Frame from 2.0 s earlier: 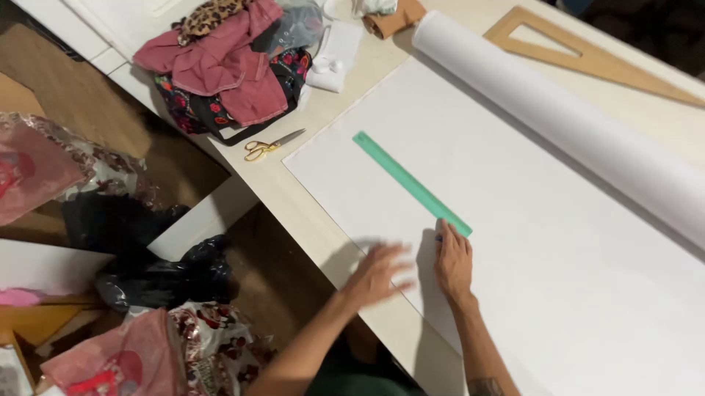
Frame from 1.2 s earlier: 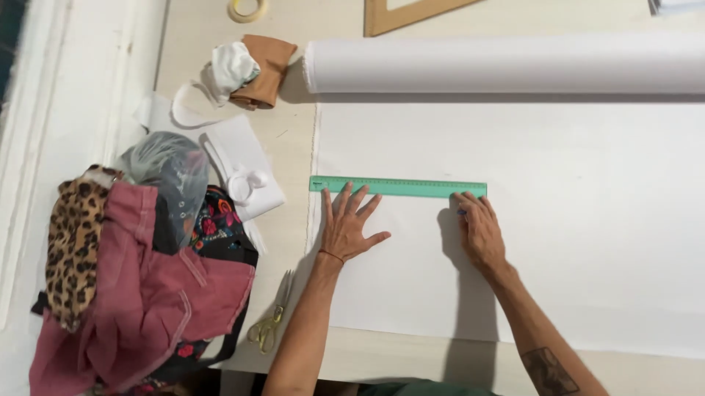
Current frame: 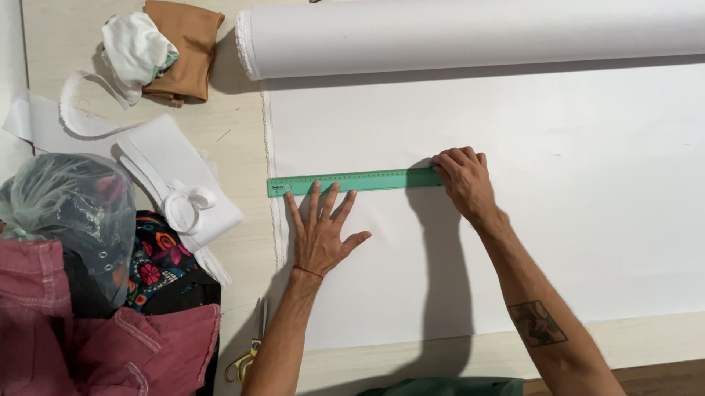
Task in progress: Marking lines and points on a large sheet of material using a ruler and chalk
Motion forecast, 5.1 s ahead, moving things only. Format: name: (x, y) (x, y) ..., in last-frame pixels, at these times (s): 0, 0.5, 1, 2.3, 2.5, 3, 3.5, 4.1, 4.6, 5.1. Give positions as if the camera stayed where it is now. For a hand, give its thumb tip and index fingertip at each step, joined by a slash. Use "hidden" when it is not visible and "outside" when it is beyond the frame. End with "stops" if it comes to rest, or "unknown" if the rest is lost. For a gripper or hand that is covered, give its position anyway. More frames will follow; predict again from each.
green plastic ruler: (367, 181) (367, 181) (361, 179) (508, 175) (512, 173) (510, 171) (511, 167) (512, 166) (511, 171) (536, 182)
blue tailor's chalk: (436, 167) (434, 167) hidden (578, 249) (600, 230) (613, 184) (572, 149) (556, 150) (632, 215) outside
left hand: (373, 236)/(357, 193) (374, 236)/(356, 192) (377, 237)/(356, 195) (513, 231)/(492, 184) (512, 229)/(496, 183) (513, 229)/(498, 182) (517, 223)/(501, 178) (520, 222)/(502, 177) (518, 229)/(491, 181) (533, 232)/(521, 190)
right hand: (437, 166)/(434, 163) (436, 164)/(432, 164) (367, 167)/(368, 170) (577, 255)/(576, 248) (602, 236)/(601, 229) (613, 187)/(616, 182) (578, 152)/(573, 147) (559, 152)/(552, 154) (409, 164)/(409, 166) outside

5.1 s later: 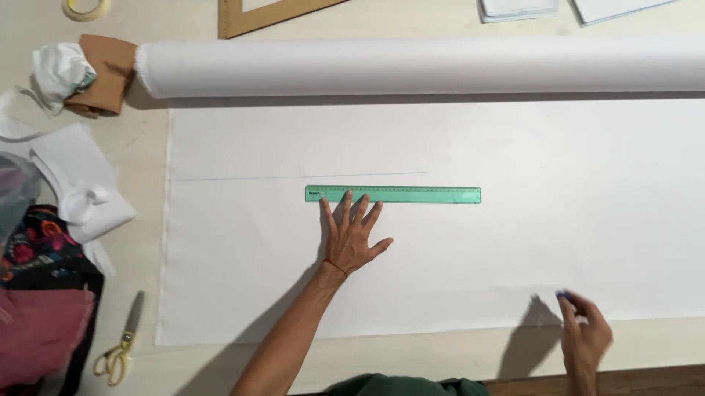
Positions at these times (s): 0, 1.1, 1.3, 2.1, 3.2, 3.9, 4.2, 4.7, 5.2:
green plastic ruler: (393, 195) (502, 182) (499, 180) (495, 176) (502, 184) (600, 181) (608, 177) (610, 174) (605, 171)
blue tailor's chalk: (562, 296) (644, 229) (612, 198) (543, 168) hidden outside outside outside (678, 161)
left hand: (392, 240)/(380, 202) (501, 233)/(486, 189) (498, 234)/(484, 188) (498, 230)/(486, 185) (500, 231)/(489, 189) (602, 234)/(586, 192) (608, 226)/(591, 184) stops
right hand: (560, 297)/(566, 292) (645, 230)/(647, 224) (610, 199)/(615, 193) (544, 167)/(540, 164) (500, 262)/(490, 254) outside outside outside (678, 165)/(678, 160)

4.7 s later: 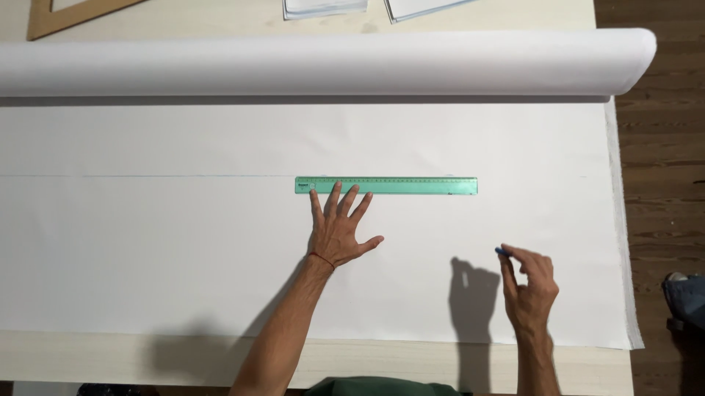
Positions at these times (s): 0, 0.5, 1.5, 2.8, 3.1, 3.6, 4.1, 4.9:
green plastic ruler: (387, 186) (386, 183) (384, 181) (378, 183) (382, 181) (382, 181) (383, 181) (503, 195)
blue tailor's chalk: (501, 252) (462, 175) hidden (369, 165) (357, 169) hidden hidden (622, 261)
left hand: (382, 239)/(369, 193) (384, 236)/(372, 191) (371, 234)/(356, 210) (380, 237)/(363, 202) (380, 235)/(362, 205) (381, 236)/(361, 207) (381, 236)/(369, 190) (497, 247)/(485, 203)
right hand: (502, 257)/(505, 247) (464, 179)/(460, 174) (310, 171)/(311, 171) (368, 168)/(366, 163) (359, 173)/(357, 169) (354, 172)/(354, 170) (460, 170)/(459, 171) (623, 264)/(632, 257)

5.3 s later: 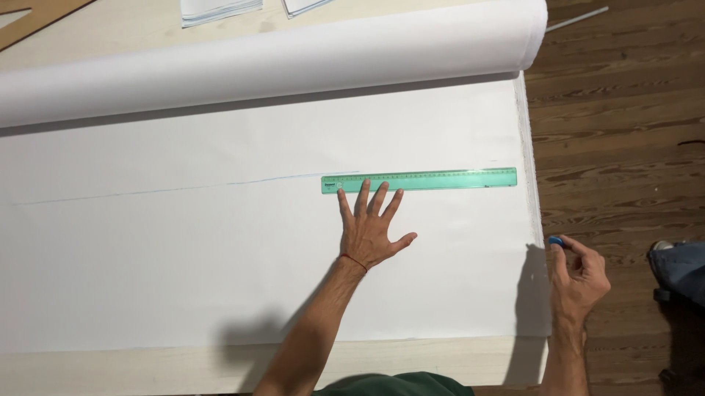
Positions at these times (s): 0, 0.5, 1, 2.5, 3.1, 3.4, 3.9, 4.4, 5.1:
green plastic ruler: (419, 180) (419, 179) (418, 176) (423, 172) (418, 175) (419, 185) (405, 243) (258, 293) (240, 298)
blue tailor's chalk: (556, 241) (547, 225) (528, 208) hidden hidden hidden (618, 296) (515, 308) (220, 322)
left hand: (416, 236)/(401, 189) (417, 235)/(403, 188) (417, 234)/(403, 187) (421, 231)/(391, 208) (419, 232)/(403, 185) (416, 235)/(402, 188) (396, 289)/(388, 254) (261, 335)/(243, 304) outside
right hand: (558, 244)/(564, 237) (548, 228)/(554, 221) (526, 211)/(532, 204) (355, 169)/(358, 168) (514, 157)/(509, 156) (609, 166)/(594, 160) (625, 299)/(632, 291) (509, 312)/(513, 299) (220, 328)/(218, 302)

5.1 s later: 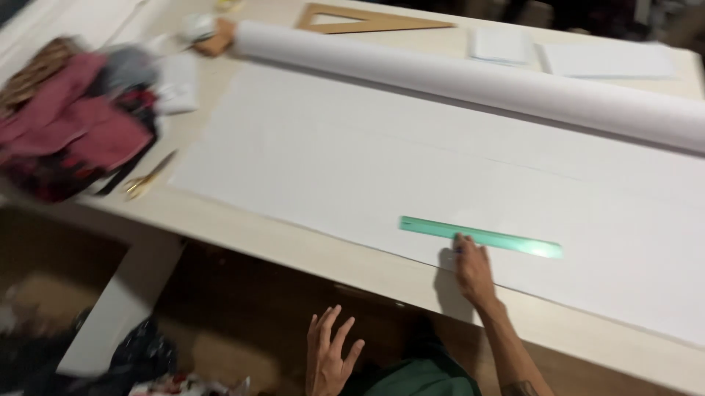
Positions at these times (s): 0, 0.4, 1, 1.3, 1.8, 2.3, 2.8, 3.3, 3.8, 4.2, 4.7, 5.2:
green plastic ruler: (480, 236) (448, 222) (334, 195) (329, 191) (340, 202) (338, 203) (335, 193) (292, 194) (247, 158) (243, 151) (247, 143) (245, 141)
blue tailor's chalk: (457, 250) (418, 230) (318, 203) (361, 221) (340, 242) (342, 243) (345, 237) (345, 241) (306, 196) (294, 182) (301, 172) (300, 172)
left hand: (361, 340)/(354, 318) (313, 333)/(309, 320) (309, 226)/(305, 218) (330, 236)/(329, 229) (296, 207)/(307, 193) (290, 204)/(300, 190) (287, 185)/(295, 184) (252, 181)/(264, 174) (203, 165)/(211, 154) (219, 170)/(221, 152) (222, 160)/(223, 144) (221, 159)/(220, 141)
right hand: (461, 252)/(457, 235) (419, 232)/(417, 213) (317, 208)/(316, 200) (359, 223)/(362, 218) (339, 241)/(341, 238) (338, 240)/(347, 236) (339, 236)/(348, 231) (340, 240)/(349, 233) (304, 201)/(306, 190) (294, 186)/(293, 173) (300, 176)/(299, 168) (301, 177)/(302, 165)

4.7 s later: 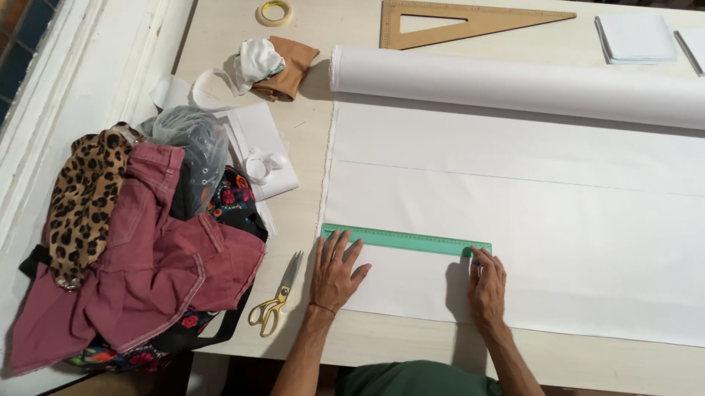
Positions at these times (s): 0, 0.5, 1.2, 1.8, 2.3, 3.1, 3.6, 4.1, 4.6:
green plastic ruler: (407, 241) (405, 240) (403, 220) (402, 223) (404, 218) (402, 220) (410, 221) stops
left hand: (372, 265)/(362, 241) (370, 264)/(361, 239) (375, 244)/(365, 215) (380, 245)/(372, 218) stops

